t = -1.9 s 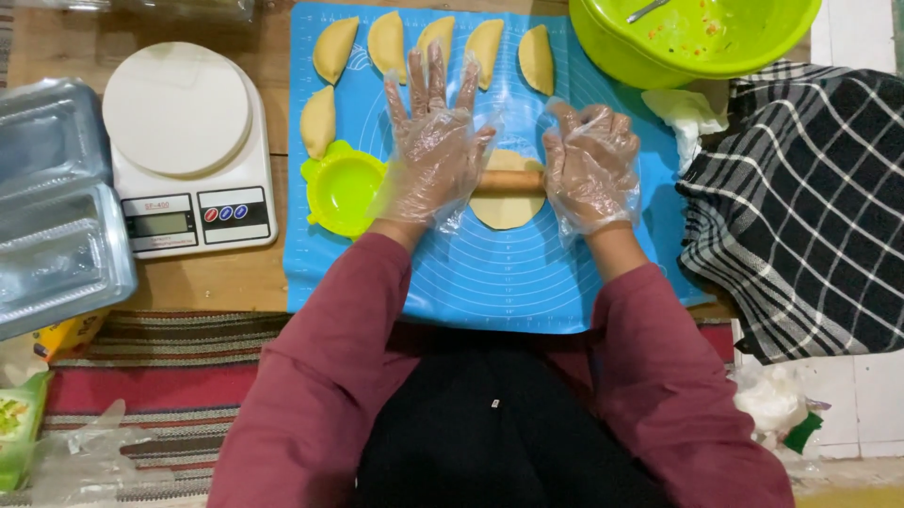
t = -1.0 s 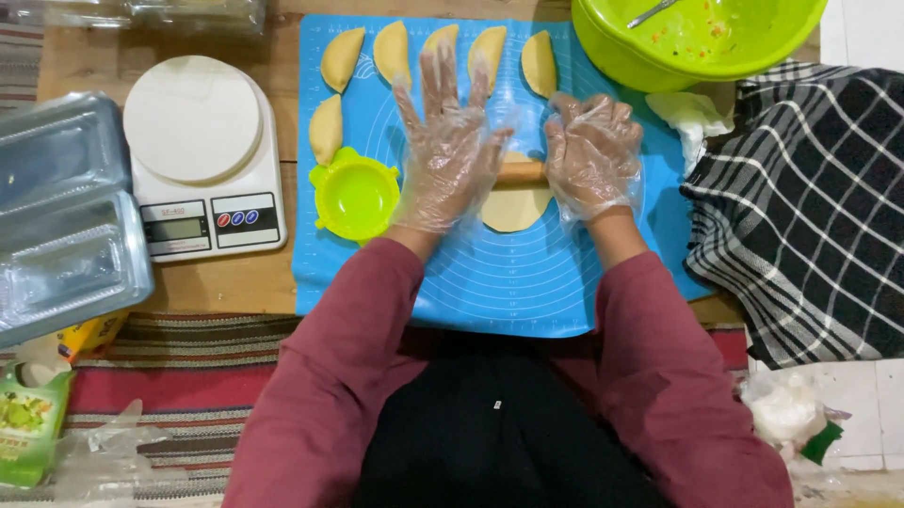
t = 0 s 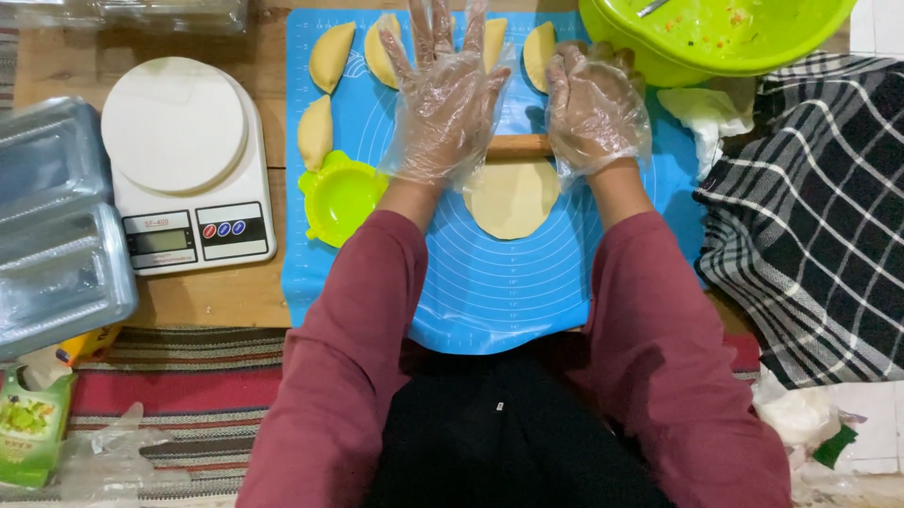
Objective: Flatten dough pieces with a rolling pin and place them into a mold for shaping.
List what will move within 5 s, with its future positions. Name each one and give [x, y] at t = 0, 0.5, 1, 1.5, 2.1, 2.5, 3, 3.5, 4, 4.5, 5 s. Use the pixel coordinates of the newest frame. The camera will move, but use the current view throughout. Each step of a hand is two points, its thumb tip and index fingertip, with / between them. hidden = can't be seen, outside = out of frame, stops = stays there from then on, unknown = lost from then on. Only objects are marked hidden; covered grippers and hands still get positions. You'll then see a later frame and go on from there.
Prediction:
wooden rolling pin: [523, 145] [521, 166] [522, 187] [526, 210] [528, 229] [528, 236] [521, 249] [543, 159] [552, 141] [544, 160] [538, 176]
left hand: [507, 66]/outside [506, 117]/[471, 53] [513, 175]/[477, 112] [512, 208]/[483, 154] [508, 233]/[485, 175] [500, 257]/[483, 191] [499, 299]/[475, 227] [508, 125]/[496, 38] [499, 115]/[486, 39] [507, 122]/[487, 46] [500, 134]/[487, 60]
right hand: [559, 65]/[562, 55] [552, 119]/[567, 96] [547, 169]/[562, 114] [551, 216]/[558, 165] [543, 260]/[558, 201] [542, 279]/[555, 220] [546, 279]/[540, 237] [594, 172]/[571, 141] [596, 154]/[575, 129] [577, 168]/[558, 145] [568, 133]/[566, 120]

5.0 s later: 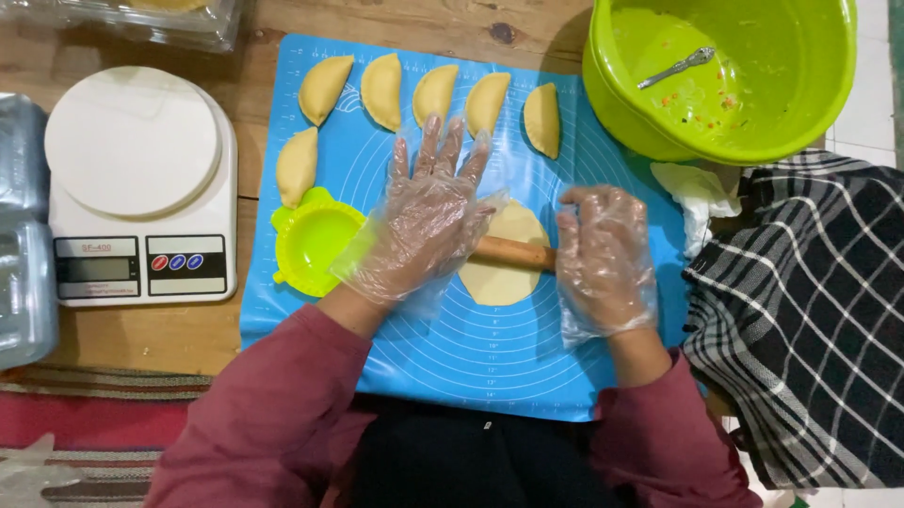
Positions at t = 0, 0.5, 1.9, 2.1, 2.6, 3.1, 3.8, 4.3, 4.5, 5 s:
wooden rolling pin: [528, 255] [527, 250] [533, 222] [534, 216] [533, 211] [541, 200] [550, 231] [545, 239] stops
left hand: [494, 213]/[488, 140] [488, 194]/[471, 131] [498, 196]/[477, 132] [502, 201]/[482, 132] [513, 199]/[486, 135] [505, 190]/[481, 145] [504, 207]/[487, 168] [493, 225]/[487, 183] [487, 230]/[481, 190] [474, 234]/[482, 200]
right hand: [561, 217]/[559, 201] [554, 261]/[551, 253] [557, 223]/[562, 214] [560, 218]/[560, 204] [558, 210]/[559, 205] [560, 197]/[557, 189] [582, 243]/[578, 231] [581, 259]/[578, 245] [582, 258]/[574, 248] [586, 254]/[577, 249]

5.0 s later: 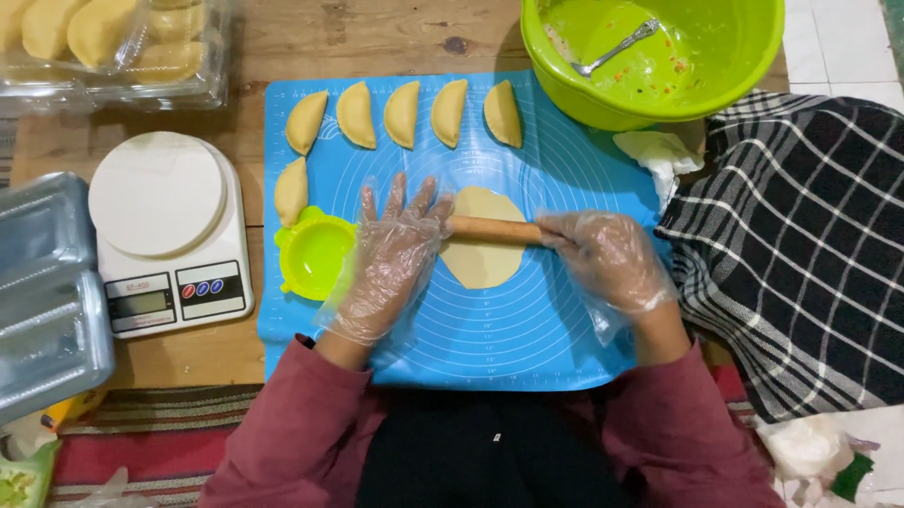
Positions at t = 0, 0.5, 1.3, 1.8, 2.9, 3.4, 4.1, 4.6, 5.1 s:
wooden rolling pin: [511, 231] [515, 236] [507, 251] [507, 266] [494, 262] [494, 260] [505, 259] [508, 257] [498, 262]
left hand: [444, 232]/[449, 200] [435, 236]/[449, 207] [431, 265]/[450, 230] [437, 288]/[451, 251] [460, 221]/[463, 191] [462, 223]/[459, 194] [454, 211]/[461, 193] [455, 222]/[469, 207] [450, 233]/[465, 220]
right hand: [551, 234]/[542, 232] [527, 196]/[547, 211] [523, 230]/[537, 245] [520, 251]/[546, 273] [508, 295]/[511, 261] [513, 289]/[510, 260] [526, 299]/[523, 263] [529, 292]/[523, 254] [511, 289]/[511, 258]

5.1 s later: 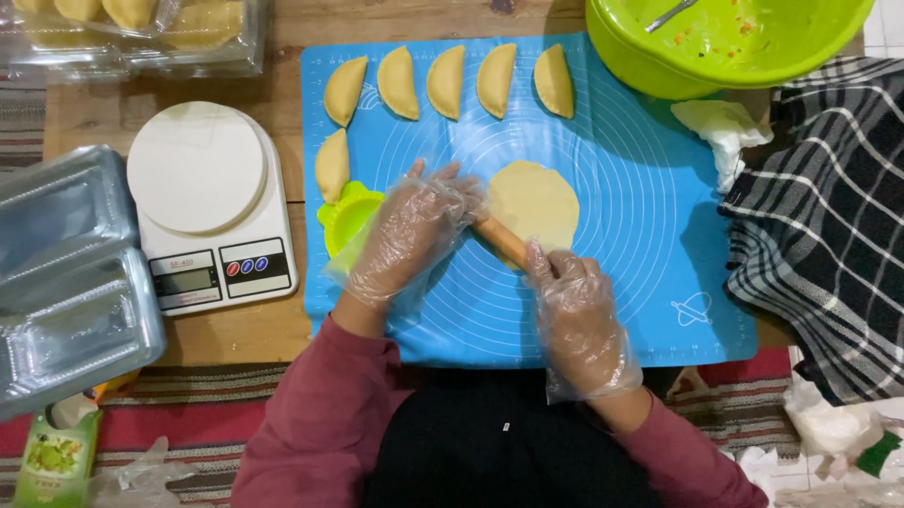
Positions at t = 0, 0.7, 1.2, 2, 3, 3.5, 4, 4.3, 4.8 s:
wooden rolling pin: [514, 248] [507, 260] [561, 239] [572, 207] [580, 163] [580, 149] stops
left hand: [464, 217]/[479, 203] [465, 229]/[463, 224] [494, 219]/[483, 214] [481, 181]/[488, 184] [464, 182]/[475, 168] [473, 185]/[475, 171] [461, 202]/[468, 194] [459, 198]/[466, 191] [467, 203]/[469, 195]
right hand: [529, 277]/[529, 245] [523, 282]/[522, 253] [584, 254]/[569, 224] [545, 189]/[554, 132] [538, 120]/[538, 63] [587, 107]/[566, 81] [560, 195]/[564, 188] [557, 201]/[565, 186] [557, 206]/[561, 179]

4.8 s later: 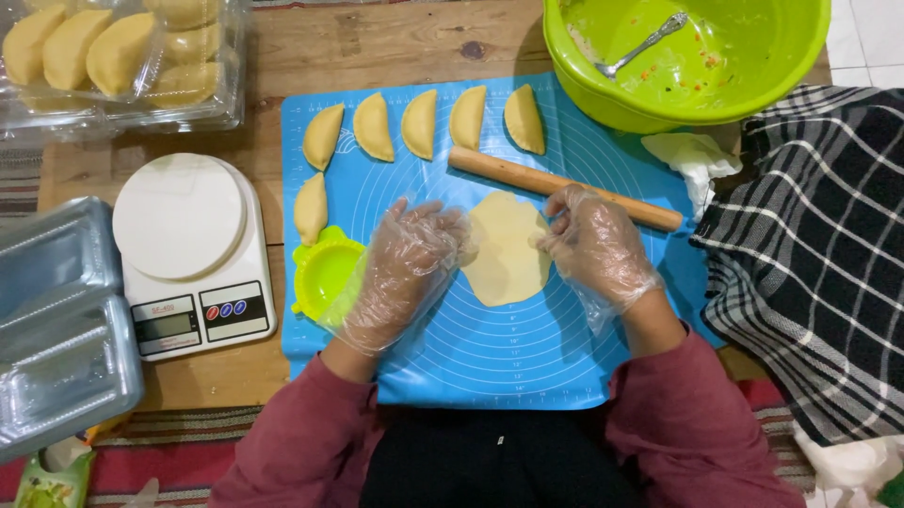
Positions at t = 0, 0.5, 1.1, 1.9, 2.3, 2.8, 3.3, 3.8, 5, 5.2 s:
flat round dough piece: [504, 250] [504, 251] [506, 246] [476, 232] [458, 263] [471, 258] [483, 231] [476, 228] [481, 242] [480, 243]
left hand: [458, 242]/[459, 235] [462, 250]/[464, 241] [519, 305]/[493, 272] [489, 255]/[474, 260] [464, 269]/[448, 276] [455, 243]/[455, 230] [451, 247]/[454, 241] [447, 258]/[453, 256] [468, 295]/[448, 294] [470, 285]/[445, 275]
right hand: [544, 243]/[547, 218] [541, 241]/[546, 214] [547, 223]/[546, 211] [541, 202]/[520, 170] [481, 276]/[472, 174] [496, 249]/[506, 225] [523, 252]/[515, 253] [529, 242]/[522, 244] [540, 273]/[524, 272] [539, 249]/[538, 241]

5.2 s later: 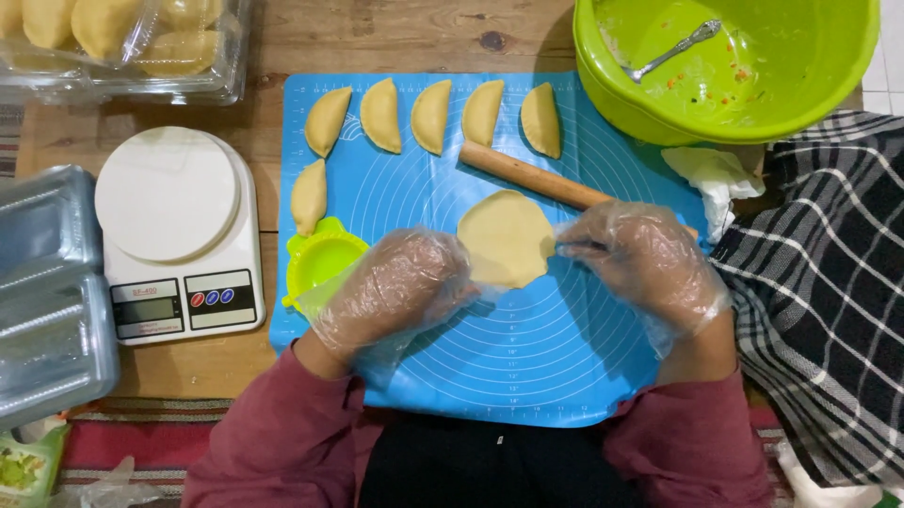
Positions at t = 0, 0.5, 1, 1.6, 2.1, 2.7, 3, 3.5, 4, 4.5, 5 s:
wooden rolling pin: [578, 195] [577, 192] [561, 219] [542, 220] [537, 200] [541, 176] [546, 186] [546, 188] [538, 170] [539, 162] [541, 197]
left hand: [484, 280]/[459, 268] [461, 247]/[449, 231] [467, 205]/[457, 167] [469, 200]/[452, 203] [458, 169]/[443, 183] [456, 170]/[454, 163] [459, 172]/[459, 172] [454, 168]/[452, 179] [474, 184]/[476, 146] [474, 188]/[462, 127] [476, 215]/[468, 177]
right hand: [558, 249]/[558, 240] [581, 210]/[577, 183] [563, 238]/[548, 203] [532, 193]/[544, 201] [536, 168]/[555, 181] [523, 145]/[538, 154] [533, 166]/[542, 166] [555, 179]/[565, 177] [548, 131]/[554, 124] [553, 115]/[560, 108] [565, 171]/[576, 166]

